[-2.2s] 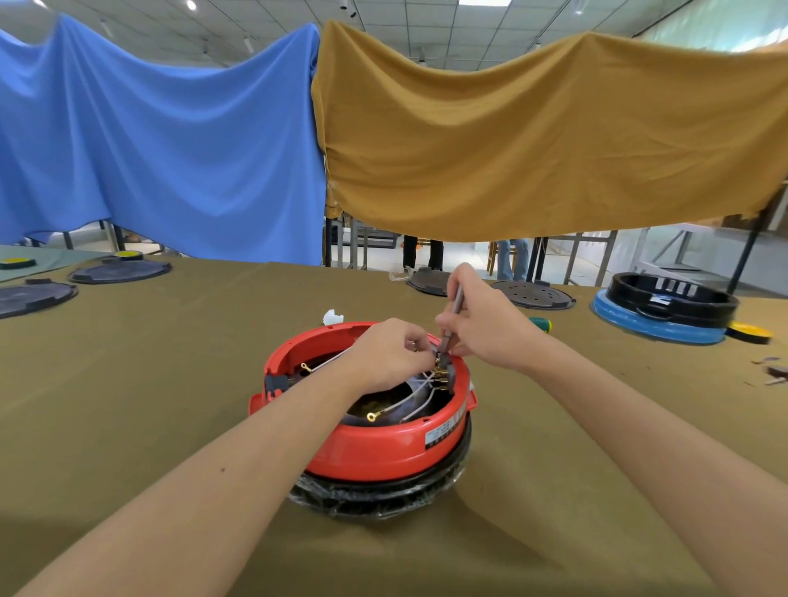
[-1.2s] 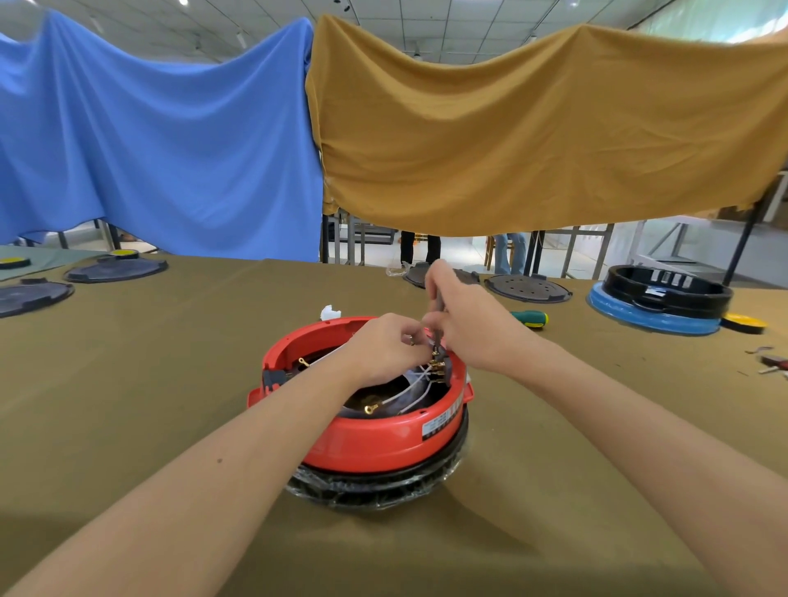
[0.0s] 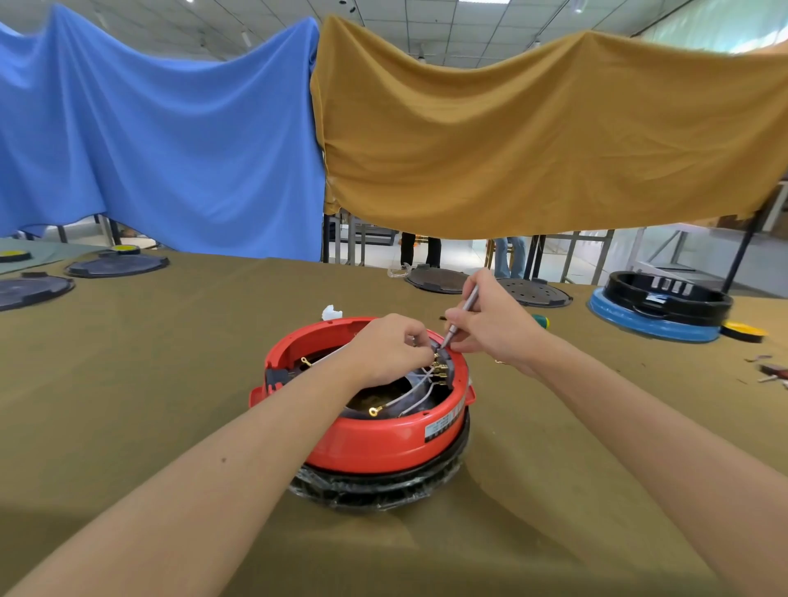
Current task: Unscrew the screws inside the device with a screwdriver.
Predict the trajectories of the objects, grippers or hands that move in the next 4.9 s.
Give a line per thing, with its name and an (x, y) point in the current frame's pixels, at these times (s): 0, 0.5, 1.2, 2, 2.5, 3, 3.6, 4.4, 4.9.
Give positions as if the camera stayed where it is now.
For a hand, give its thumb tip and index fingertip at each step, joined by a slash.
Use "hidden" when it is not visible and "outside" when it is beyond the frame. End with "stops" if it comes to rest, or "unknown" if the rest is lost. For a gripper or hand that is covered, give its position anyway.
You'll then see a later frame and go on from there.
slim silver screwdriver: (461, 316) (438, 325) (459, 318) (465, 321) stops
right hand: (452, 309)/(463, 300) (441, 329)/(436, 317) (453, 307)/(463, 297) (458, 311)/(469, 300) (462, 315)/(475, 305) stops

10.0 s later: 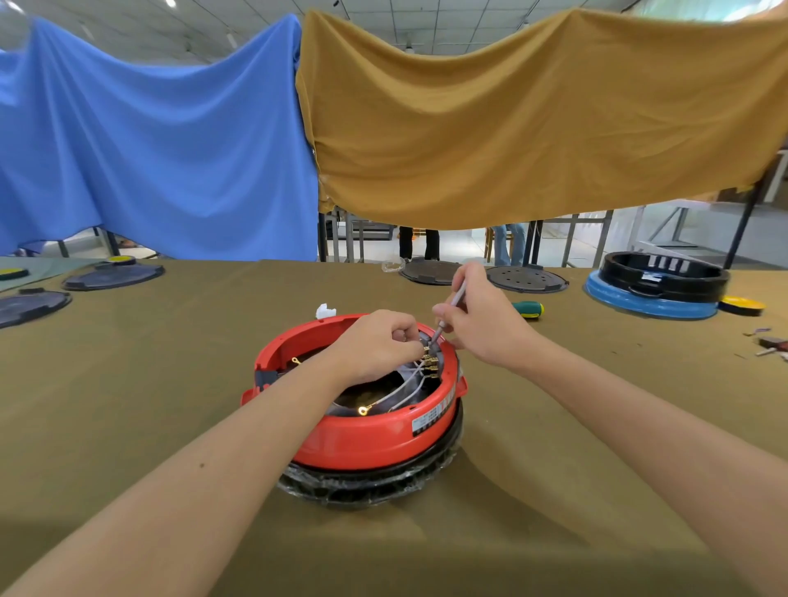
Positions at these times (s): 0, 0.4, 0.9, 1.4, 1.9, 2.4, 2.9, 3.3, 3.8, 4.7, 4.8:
round red appliance base: (358, 410) (358, 410) (358, 410) (358, 410) (358, 410) (351, 408) (358, 421) (353, 448) stops
slim silver screwdriver: (449, 311) (457, 314) (453, 314) (454, 316) (467, 325) (473, 324) (475, 325) (453, 319) (422, 314) stops
left hand: (417, 347)/(412, 354) (417, 348)/(412, 354) (416, 349)/(409, 353) (417, 347)/(409, 352) (404, 331)/(410, 328) (301, 331)/(329, 312) (309, 338)/(318, 317) (308, 351)/(337, 322) (398, 356)/(395, 351) (393, 359)/(389, 360) (394, 358)/(389, 360)
right hand: (437, 303)/(450, 290) (449, 303)/(465, 296) (442, 305)/(458, 295) (444, 305)/(460, 298) (459, 314)/(471, 307) (463, 307)/(479, 308) (458, 309)/(479, 309) (435, 320)/(457, 288) (410, 307)/(414, 278) (407, 302)/(419, 290) (409, 302)/(419, 290)

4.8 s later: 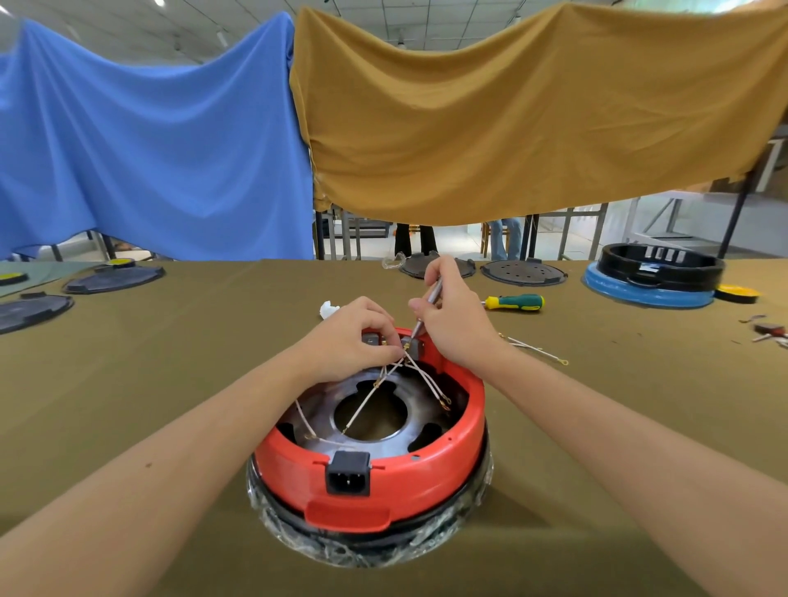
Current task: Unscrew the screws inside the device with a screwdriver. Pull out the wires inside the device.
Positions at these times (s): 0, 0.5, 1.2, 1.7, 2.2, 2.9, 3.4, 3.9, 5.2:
round red appliance base: (368, 443) (368, 443) (368, 443) (368, 443) (368, 443) (368, 443) (368, 443) (368, 443) (385, 426)
slim silver screwdriver: (426, 309) (427, 310) (427, 312) (429, 307) (432, 313) (521, 295) (610, 277) (517, 275) (527, 327)
two-branch white wire with brass terminals: (426, 375) (426, 375) (426, 375) (423, 373) (416, 369) (413, 274) (477, 272) (459, 290) hidden
left hand: (402, 352)/(397, 353) (401, 354)/(397, 354) (399, 351)/(397, 353) (398, 350)/(395, 352) (394, 350)/(395, 353) (379, 287)/(381, 290) (402, 294)/(417, 281) (428, 305)/(440, 292) (305, 357)/(349, 327)
right hand: (415, 297)/(425, 284) (417, 296)/(428, 285) (417, 297)/(428, 284) (417, 297)/(428, 282) (420, 297)/(435, 287) (465, 307)/(470, 294) (545, 288)/(532, 273) (474, 311)/(450, 297) (494, 346)/(483, 336)

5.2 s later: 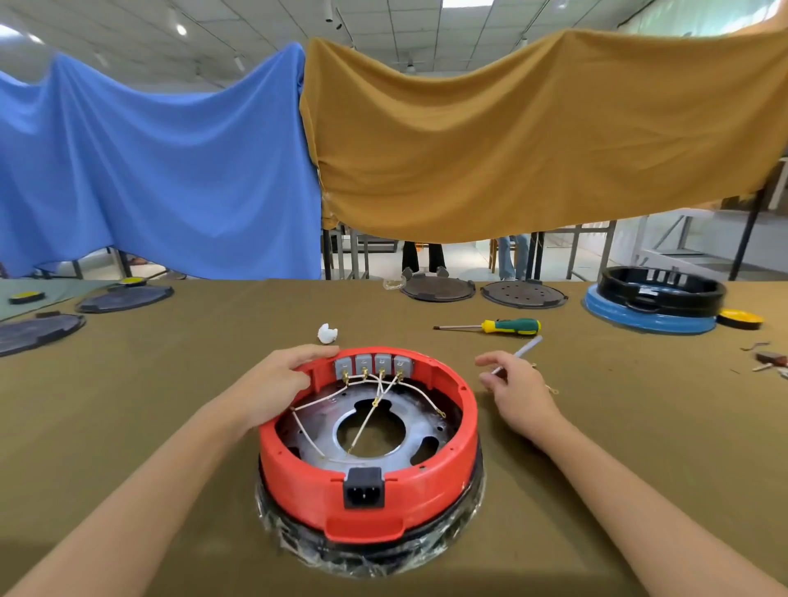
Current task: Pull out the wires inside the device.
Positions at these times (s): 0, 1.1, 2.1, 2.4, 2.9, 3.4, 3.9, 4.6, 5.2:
round red appliance base: (369, 455) (376, 452) (377, 449) (375, 454) (372, 473) stops
slim silver screwdriver: (517, 354) (505, 353) (499, 357) (506, 346) (439, 329) (426, 347) (423, 350) (417, 352) (414, 343)
single white wire with brass terminals: (372, 412) (372, 412) (372, 412) (372, 412) (372, 412) (372, 412) (372, 412) (372, 412) (371, 441)
left hand: (296, 384)/(340, 354) (321, 378)/(350, 348) (320, 378)/(350, 347) (321, 380)/(351, 352) (383, 354)/(390, 344) (390, 372)/(382, 359) (395, 374)/(392, 385) (399, 382)/(397, 390) (396, 383)/(395, 391)
right hand: (485, 374)/(474, 363) (494, 352)/(483, 348) (484, 356)/(486, 345) (499, 344)/(497, 347) (449, 301)/(435, 326) (427, 314)/(431, 341) (420, 320)/(427, 343) (409, 328)/(419, 348) (409, 311)/(421, 335)

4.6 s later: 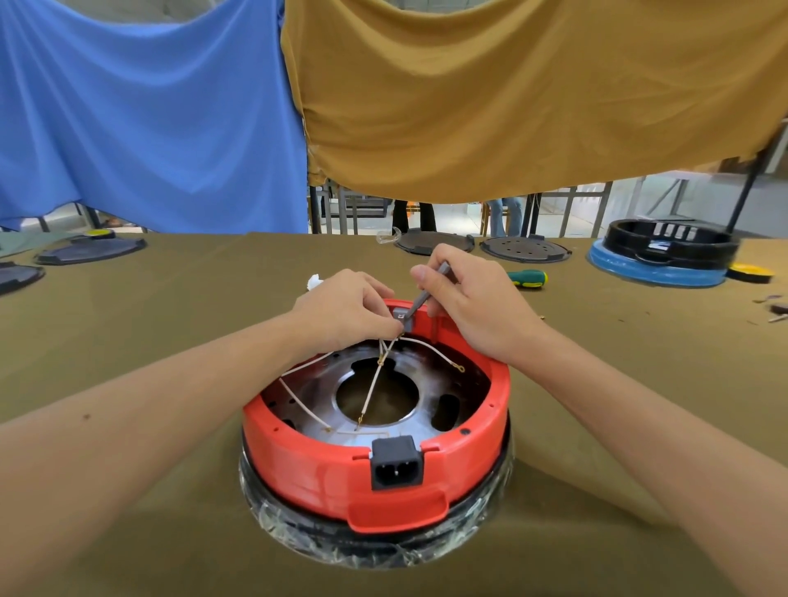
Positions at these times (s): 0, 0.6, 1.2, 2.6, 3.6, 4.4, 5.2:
slim silver screwdriver: (425, 293) (420, 285) (423, 288) (443, 275) (452, 289) (445, 263) (487, 257)
single white wire with brass terminals: (376, 379) (374, 376) (393, 381) (360, 370) (360, 370) (391, 292) (452, 257)
left hand: (402, 329)/(399, 338) (399, 330)/(397, 338) (402, 331)/(398, 343) (400, 316)/(395, 330) (422, 348)/(413, 357) (364, 242)/(369, 256) (391, 250)/(391, 254)
right hand: (415, 266)/(427, 288) (415, 248)/(427, 277) (421, 242)/(430, 277) (452, 239)/(446, 271) (467, 264)/(456, 282) (455, 266)/(451, 264) (470, 264)/(467, 280)

